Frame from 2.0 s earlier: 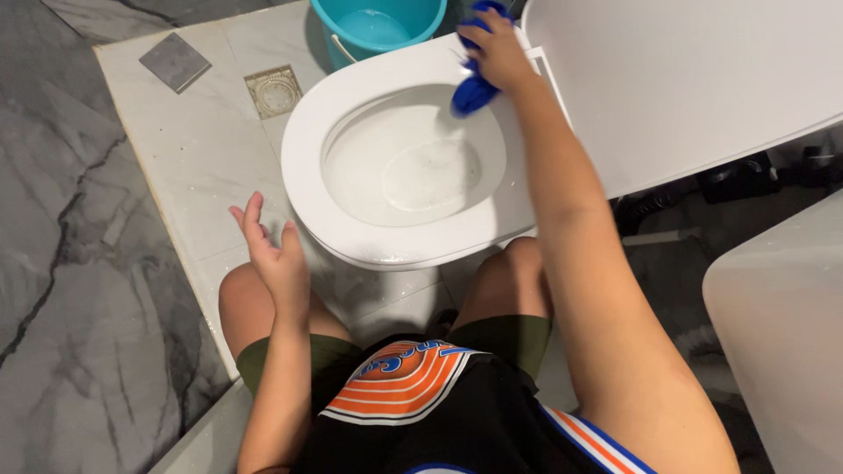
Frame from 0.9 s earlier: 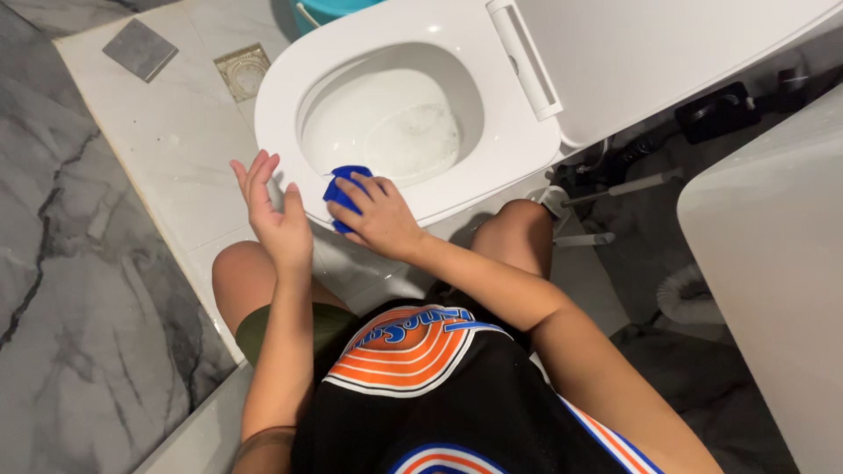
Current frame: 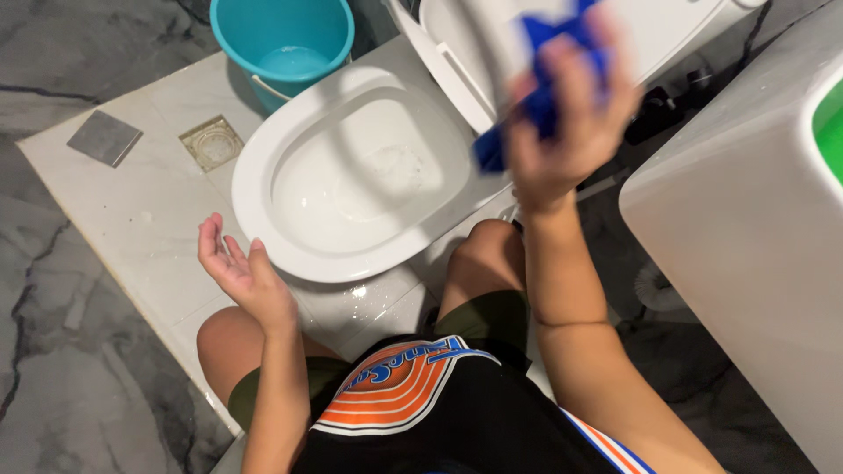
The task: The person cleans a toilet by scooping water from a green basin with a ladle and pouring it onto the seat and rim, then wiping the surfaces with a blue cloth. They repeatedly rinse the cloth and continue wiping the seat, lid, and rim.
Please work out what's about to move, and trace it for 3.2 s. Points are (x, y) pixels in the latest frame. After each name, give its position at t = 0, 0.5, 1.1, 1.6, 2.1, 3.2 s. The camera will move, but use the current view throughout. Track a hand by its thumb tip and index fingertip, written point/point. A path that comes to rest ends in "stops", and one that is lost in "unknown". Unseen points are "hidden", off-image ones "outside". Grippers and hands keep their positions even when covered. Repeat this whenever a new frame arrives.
blue cloth: (547, 86) outside (655, 48) (704, 7) (649, 36) (634, 44)
white toilet seat: (507, 53) outside outside stops
left hand: (258, 247)/(208, 224) (296, 226)/(250, 199) (329, 225)/(293, 191) (558, 147)/(565, 74) (519, 150)/(520, 80) (538, 135)/(537, 67)
right hand: (526, 78)/(557, 45) outside (605, 74)/(615, 23) outside (614, 39)/outside (631, 55)/(657, 3)

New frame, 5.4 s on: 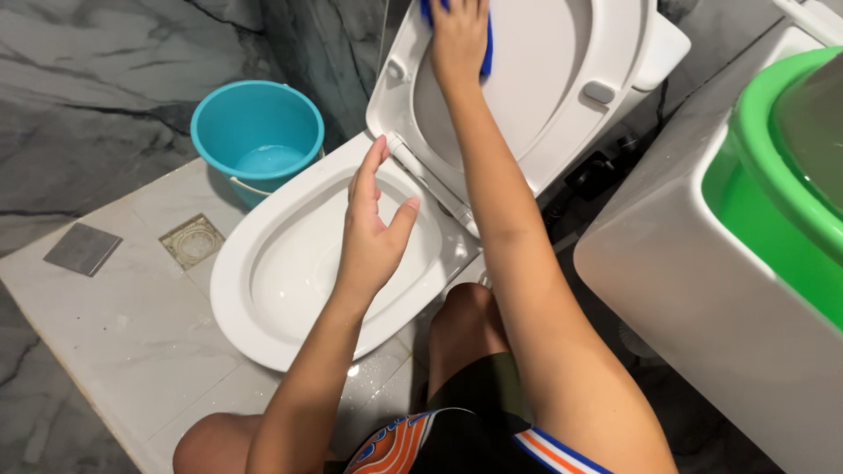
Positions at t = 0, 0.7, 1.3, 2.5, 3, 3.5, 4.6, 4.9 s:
blue cloth: (461, 26) (418, 82) (407, 66) (410, 103) (411, 138) (487, 217) (536, 235) (571, 215)
left hand: (414, 204)/(380, 142) (428, 230)/(402, 172) (428, 243)/(405, 190) (418, 252)/(391, 202) (415, 261)/(390, 209) (433, 275)/(414, 220) (474, 329)/(472, 276) (472, 332)/(470, 279)
right hand: (445, 24)/outside (419, 98)/(411, 74) (398, 82)/(397, 64) (395, 118)/(398, 100) (385, 152)/(390, 136) (474, 241)/(477, 236) (525, 262)/(524, 242) (551, 237)/(562, 220)

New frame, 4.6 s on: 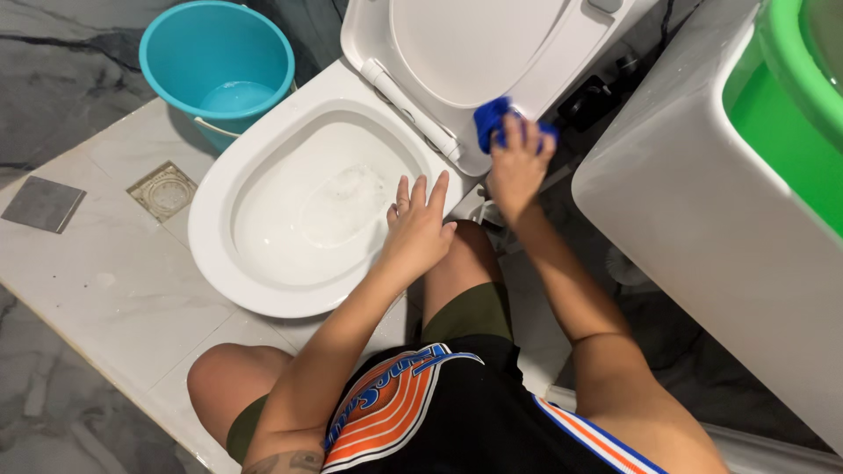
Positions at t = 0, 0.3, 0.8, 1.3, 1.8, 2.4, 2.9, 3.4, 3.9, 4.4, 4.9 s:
blue cloth: (507, 126) (539, 95) (500, 165) (426, 211) (298, 332) (162, 213) (241, 96) (258, 86) (275, 76) (169, 268) (279, 314)
left hand: (453, 227)/(444, 174) (452, 230)/(442, 177) (405, 229)/(389, 178) (322, 269)/(311, 230) (248, 319)/(236, 287) (141, 346)/(117, 322) (162, 311)/(145, 286) (190, 289)/(178, 263) (202, 287)/(191, 261) (176, 304)/(152, 280) (262, 282)/(256, 258)
right hand: (500, 157)/(496, 137) (522, 124)/(530, 102) (497, 184)/(488, 170) (428, 231)/(426, 211) (315, 367)/(287, 349) (152, 224)/(147, 214) (222, 81)/(223, 72) unknown

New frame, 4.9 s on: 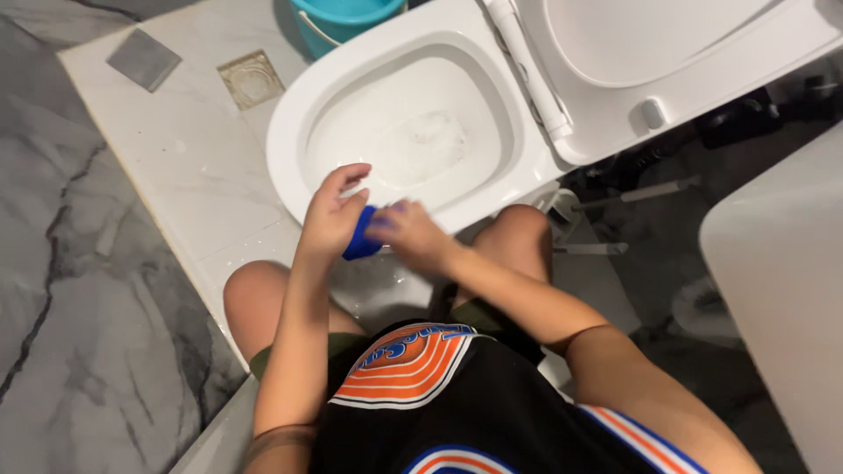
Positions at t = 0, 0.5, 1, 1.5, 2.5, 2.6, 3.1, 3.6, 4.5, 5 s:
blue cloth: (365, 232) (346, 105) (411, 28) outside (489, 52) (474, 39) (448, 91) (543, 29) (575, 15) outside
left hand: (363, 195)/(364, 168) (368, 126)/(332, 83) outside outside outside outside outside/(456, 35) outside/(557, 11) outside outside
right hand: (381, 241)/(367, 231) (337, 97)/(353, 75) outside unknown

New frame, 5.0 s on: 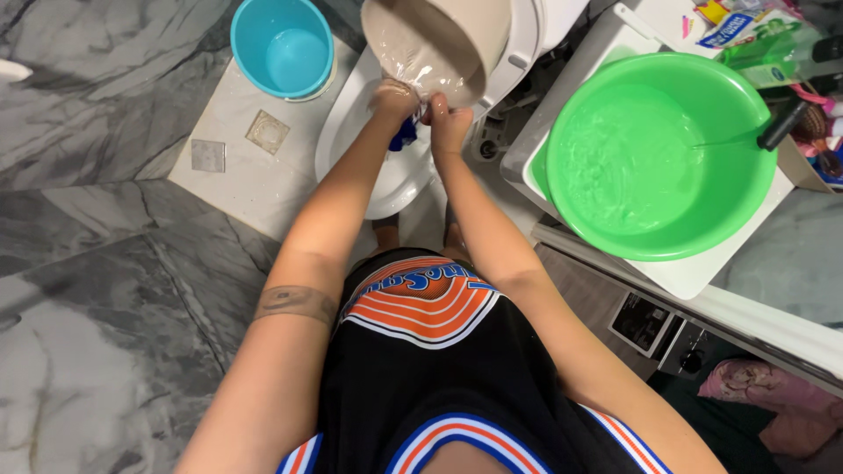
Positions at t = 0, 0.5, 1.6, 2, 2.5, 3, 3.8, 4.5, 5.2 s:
blue cloth: (403, 133) (408, 121) (411, 123) (427, 126) (418, 133) (416, 132) (409, 119) (395, 102) (430, 115)
beige ladle: (435, 42) (476, 49) (630, 149) (591, 91) (463, 39) (451, 32) (669, 138) (630, 122) (630, 122)
left hand: (419, 100)/(407, 90) (410, 96)/(408, 86) (417, 94)/(419, 92) (433, 101)/(438, 91) (429, 94)/(425, 91) (433, 91)/(421, 80) (414, 95)/(420, 90) (373, 88)/(372, 79) (423, 94)/(428, 101)
right hand: (436, 93)/(429, 108) (483, 104)/(497, 101) (606, 193)/(603, 200) (554, 140)/(541, 154) (455, 83)/(463, 95) (455, 89)/(473, 80) (615, 187)/(639, 184) (412, 121)/(410, 105) (452, 92)/(449, 91)

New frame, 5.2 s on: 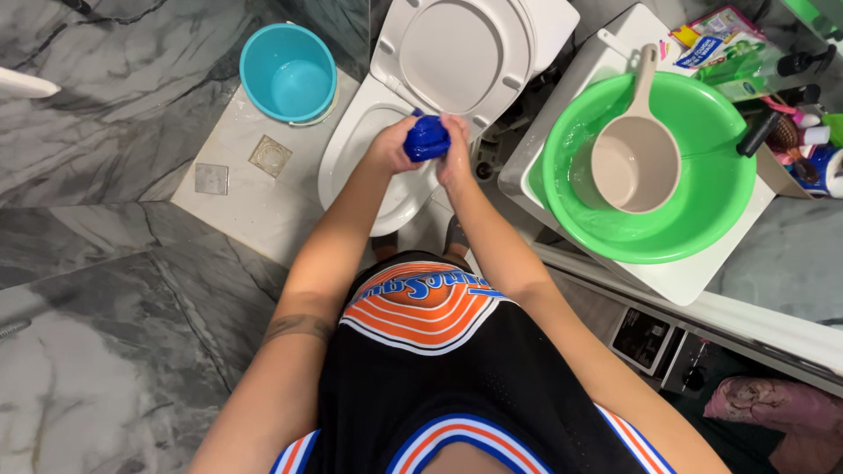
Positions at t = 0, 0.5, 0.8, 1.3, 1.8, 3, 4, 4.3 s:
blue cloth: (425, 138) (410, 134) (411, 129) (407, 127) (449, 92) (454, 62) (346, 179) (360, 207)
left hand: (419, 120)/(424, 126) (395, 106)/(401, 112) (404, 110)/(398, 111) (395, 110)/(396, 114) (441, 72)/(433, 46) (451, 42)/(437, 12) (341, 165)/(322, 174) (341, 196)/(345, 198)
right hand: (446, 116)/(443, 116) (417, 99)/(411, 102) (427, 92)/(420, 98) (416, 90)/(413, 92) (445, 29)/(444, 15) outside (372, 164)/(373, 161) (370, 227)/(358, 193)

